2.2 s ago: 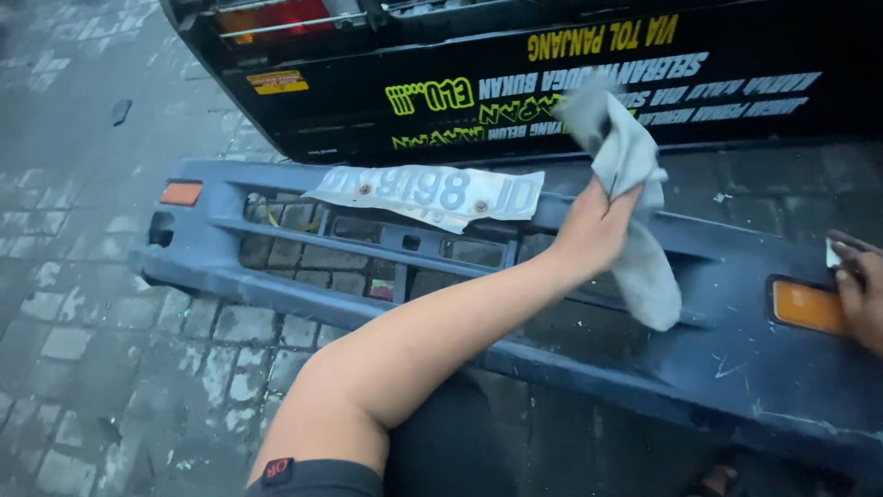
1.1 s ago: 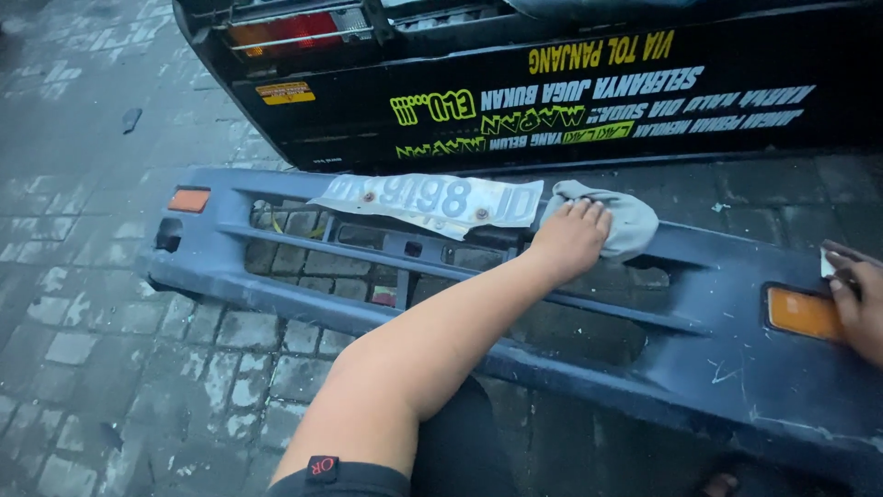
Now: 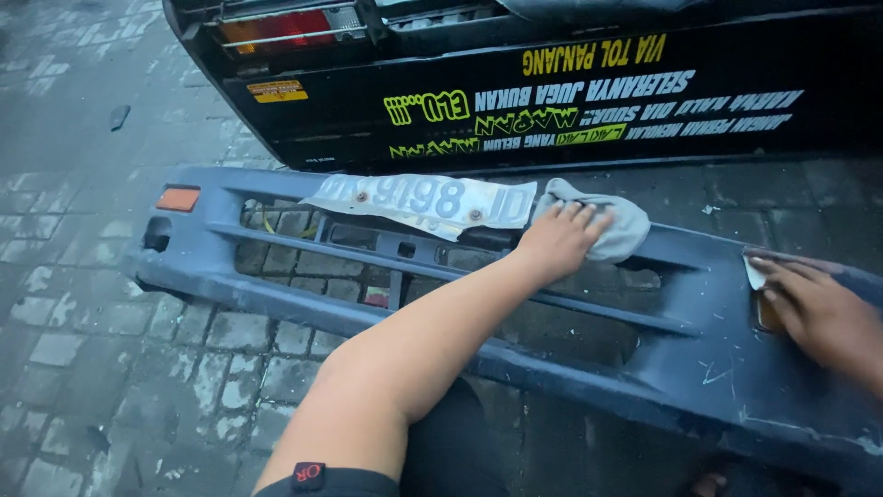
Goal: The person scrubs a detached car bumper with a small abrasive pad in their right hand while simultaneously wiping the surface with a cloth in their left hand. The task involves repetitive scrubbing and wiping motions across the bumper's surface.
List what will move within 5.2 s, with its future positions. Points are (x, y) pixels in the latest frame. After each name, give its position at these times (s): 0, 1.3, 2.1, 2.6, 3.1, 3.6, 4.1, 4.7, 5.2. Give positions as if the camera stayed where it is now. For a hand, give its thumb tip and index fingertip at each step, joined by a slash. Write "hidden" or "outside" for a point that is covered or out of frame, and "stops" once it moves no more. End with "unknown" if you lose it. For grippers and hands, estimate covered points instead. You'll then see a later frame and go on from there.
light grey cloth: (604, 218) (598, 306) (604, 309) (600, 306) (589, 295) (594, 297) (594, 298) (578, 296) (584, 299)
small pink and white abrasive pad: (775, 268) (806, 259) (739, 285) (766, 281) (848, 269) (779, 275) (809, 268) (752, 284) (776, 274)
left hand: (586, 239)/(616, 210) (591, 329)/(601, 312) (596, 327)/(609, 306) (594, 324)/(592, 316) (578, 312)/(572, 307) (575, 307)/(578, 308) (580, 321)/(574, 313) (567, 312)/(567, 308) (565, 307)/(569, 305)
right hand: (766, 295)/(756, 276) (793, 282)/(793, 254) (734, 321)/(713, 295) (754, 306)/(741, 268) (840, 292)/(842, 263) (771, 304)/(757, 271) (803, 296)/(802, 270) (747, 314)/(729, 299) (763, 302)/(751, 267)

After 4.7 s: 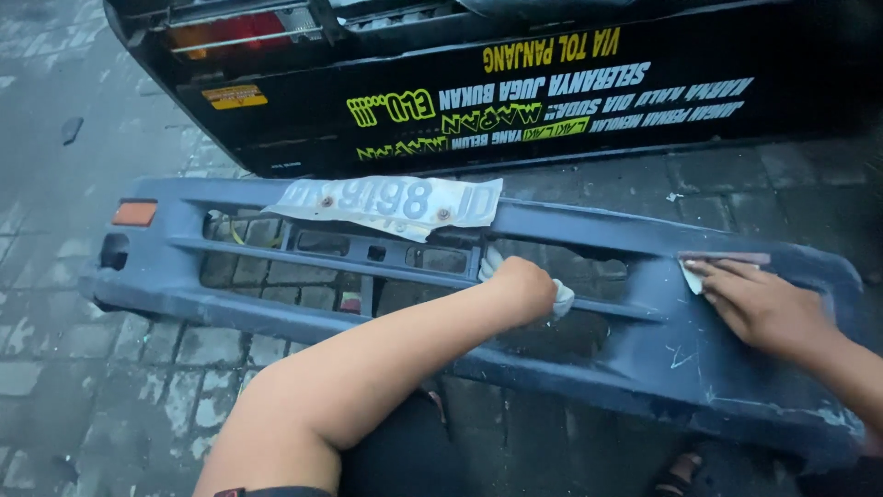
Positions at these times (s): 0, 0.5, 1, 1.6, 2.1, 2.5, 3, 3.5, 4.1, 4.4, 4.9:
light grey cloth: (549, 290) (555, 292) (556, 293) (566, 294) (595, 167) (570, 220) (599, 246) (597, 253) (599, 271) (597, 285) (602, 286)
small pink and white abrasive pad: (713, 268) (735, 256) (729, 257) (740, 251) (751, 248) (701, 262) (732, 254) (709, 270) (722, 262) stops
left hand: (539, 306)/(540, 303) (537, 302)/(542, 299) (540, 304)/(550, 296) (552, 300)/(569, 281) (583, 198)/(588, 158) (575, 283)/(602, 239) (585, 319)/(611, 293) (597, 296)/(593, 275) (575, 329)/(626, 310) (588, 329)/(614, 296) (586, 328)/(618, 294)
right hand: (709, 297)/(693, 284) (724, 284)/(711, 251) (720, 286)/(708, 255) (732, 282)/(723, 250) (737, 280)/(732, 259) (696, 294)/(677, 271) (721, 284)/(710, 253) (702, 303)/(682, 267) (718, 298)/(703, 261) (717, 300)/(706, 285) (717, 299)/(711, 288)

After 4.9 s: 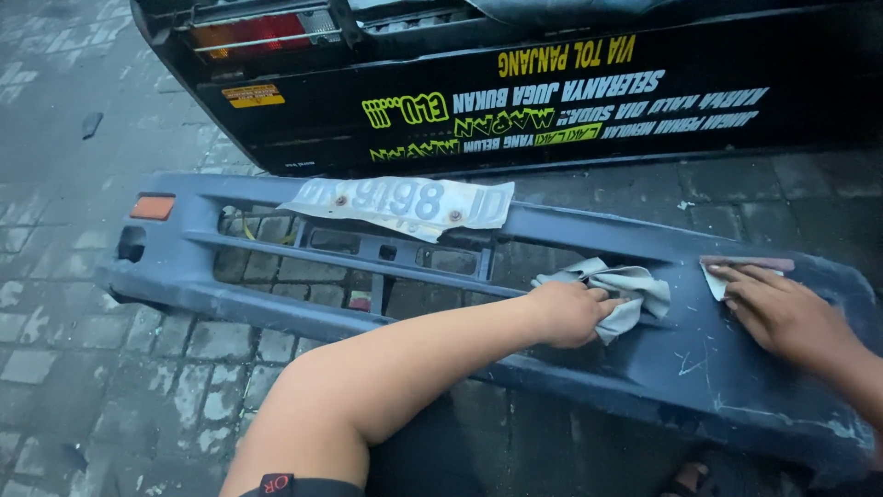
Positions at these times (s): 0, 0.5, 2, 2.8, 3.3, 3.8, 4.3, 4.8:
light grey cloth: (614, 291) (622, 287) (631, 282) (638, 259) (606, 270) (593, 282) (603, 296) (601, 293)
small pink and white abrasive pad: (734, 271) (735, 271) (738, 268) (765, 257) (787, 255) (814, 258) (812, 261) (784, 260)
left hand: (596, 332)/(629, 299) (598, 336)/(629, 298) (622, 297)/(615, 290) (613, 329)/(631, 306) (584, 316)/(582, 313) (575, 324)/(576, 303) stops
right hand: (730, 308)/(724, 296) (729, 309)/(718, 287) (730, 293)/(714, 257) (760, 283)/(750, 264) (775, 277)/(777, 258) (791, 273)/(797, 260) (790, 281)/(794, 257) (771, 287)/(767, 257)

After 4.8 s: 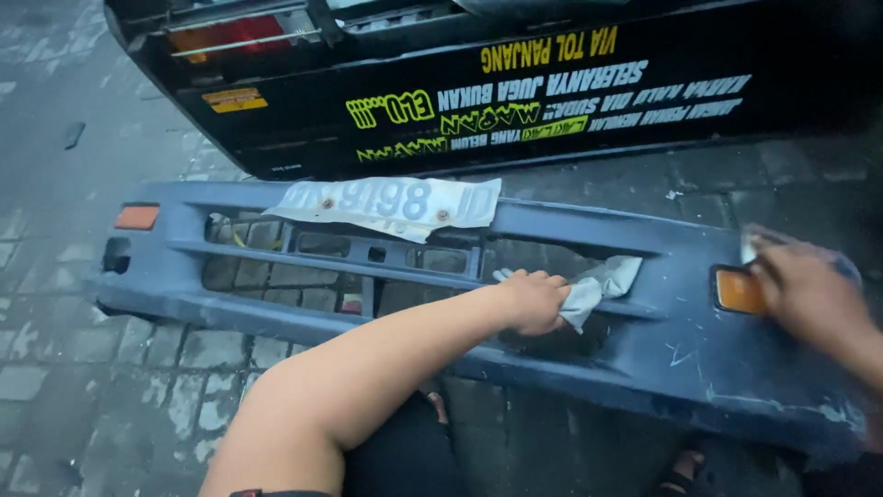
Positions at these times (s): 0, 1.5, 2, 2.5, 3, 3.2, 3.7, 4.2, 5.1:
light grey cloth: (590, 287) (567, 218) (586, 255) (550, 292) (561, 293) (560, 293) (560, 294) (560, 293) (585, 254)
small pink and white abrasive pad: (770, 247) (789, 246) (807, 251) (698, 266) (692, 271) (712, 269) (710, 273) (673, 295) (710, 274)
left hand: (568, 323)/(571, 297) (569, 276)/(593, 238) (567, 311)/(561, 300) (556, 309)/(553, 292) (562, 308)/(561, 296) (559, 311)/(567, 290) (556, 313)/(565, 292) (557, 312)/(564, 289) (577, 235)/(590, 236)
right hand: (757, 274)/(753, 245) (771, 267)/(776, 253) (781, 263)/(778, 264) (681, 297)/(684, 290) (691, 305)/(665, 282) (708, 300)/(690, 271) (700, 295)/(701, 283) (678, 319)/(649, 303) (710, 307)/(695, 298)

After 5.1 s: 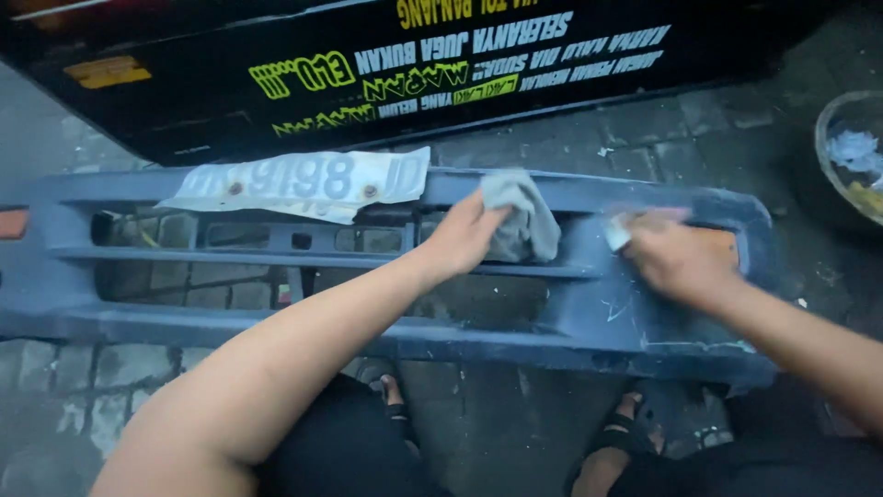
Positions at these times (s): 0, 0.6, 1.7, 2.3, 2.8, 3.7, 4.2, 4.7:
light grey cloth: (519, 215) (520, 196) (531, 218) stops
small pink and white abrasive pad: (639, 224) (610, 238) (665, 191) (654, 195) (643, 197) (656, 194) (636, 210) (627, 223)
left hand: (509, 196)/(523, 196) (509, 262)/(537, 227) (515, 289)/(535, 255) stops
right hand: (641, 256)/(627, 248) (612, 274)/(603, 267) (661, 214)/(655, 198) (652, 225)/(648, 204) (639, 219)/(630, 196) (651, 224)/(645, 195) (630, 243)/(617, 212) (626, 261)/(602, 239)

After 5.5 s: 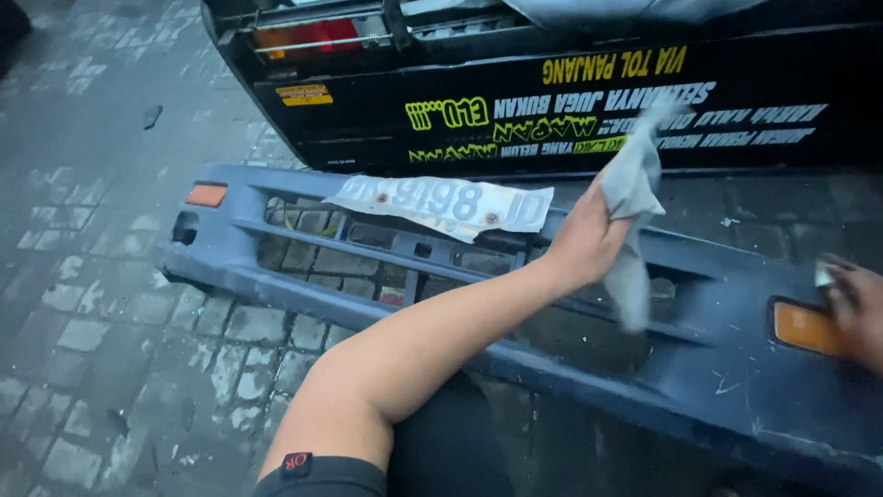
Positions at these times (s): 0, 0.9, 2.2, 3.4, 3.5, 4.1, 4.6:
light grey cloth: (632, 200) (649, 306) (603, 306) (606, 309) (613, 307) (655, 333) (684, 343)
small pink and white abrasive pad: (835, 272) (826, 275) (727, 313) (767, 276) (831, 272) (760, 320) (863, 430)
left hand: (638, 206)/(631, 157) (669, 351)/(668, 346) (580, 318)/(589, 311) (584, 321)/(579, 307) (601, 321)/(588, 309) (641, 410)/(705, 397) (724, 422)/(782, 384)
right hand: (827, 287)/(822, 264) (810, 302)/(804, 270) (735, 349)/(699, 324) (763, 311)/(749, 309) (805, 288)/(806, 280) (753, 363)/(737, 344) (836, 462)/(826, 433)

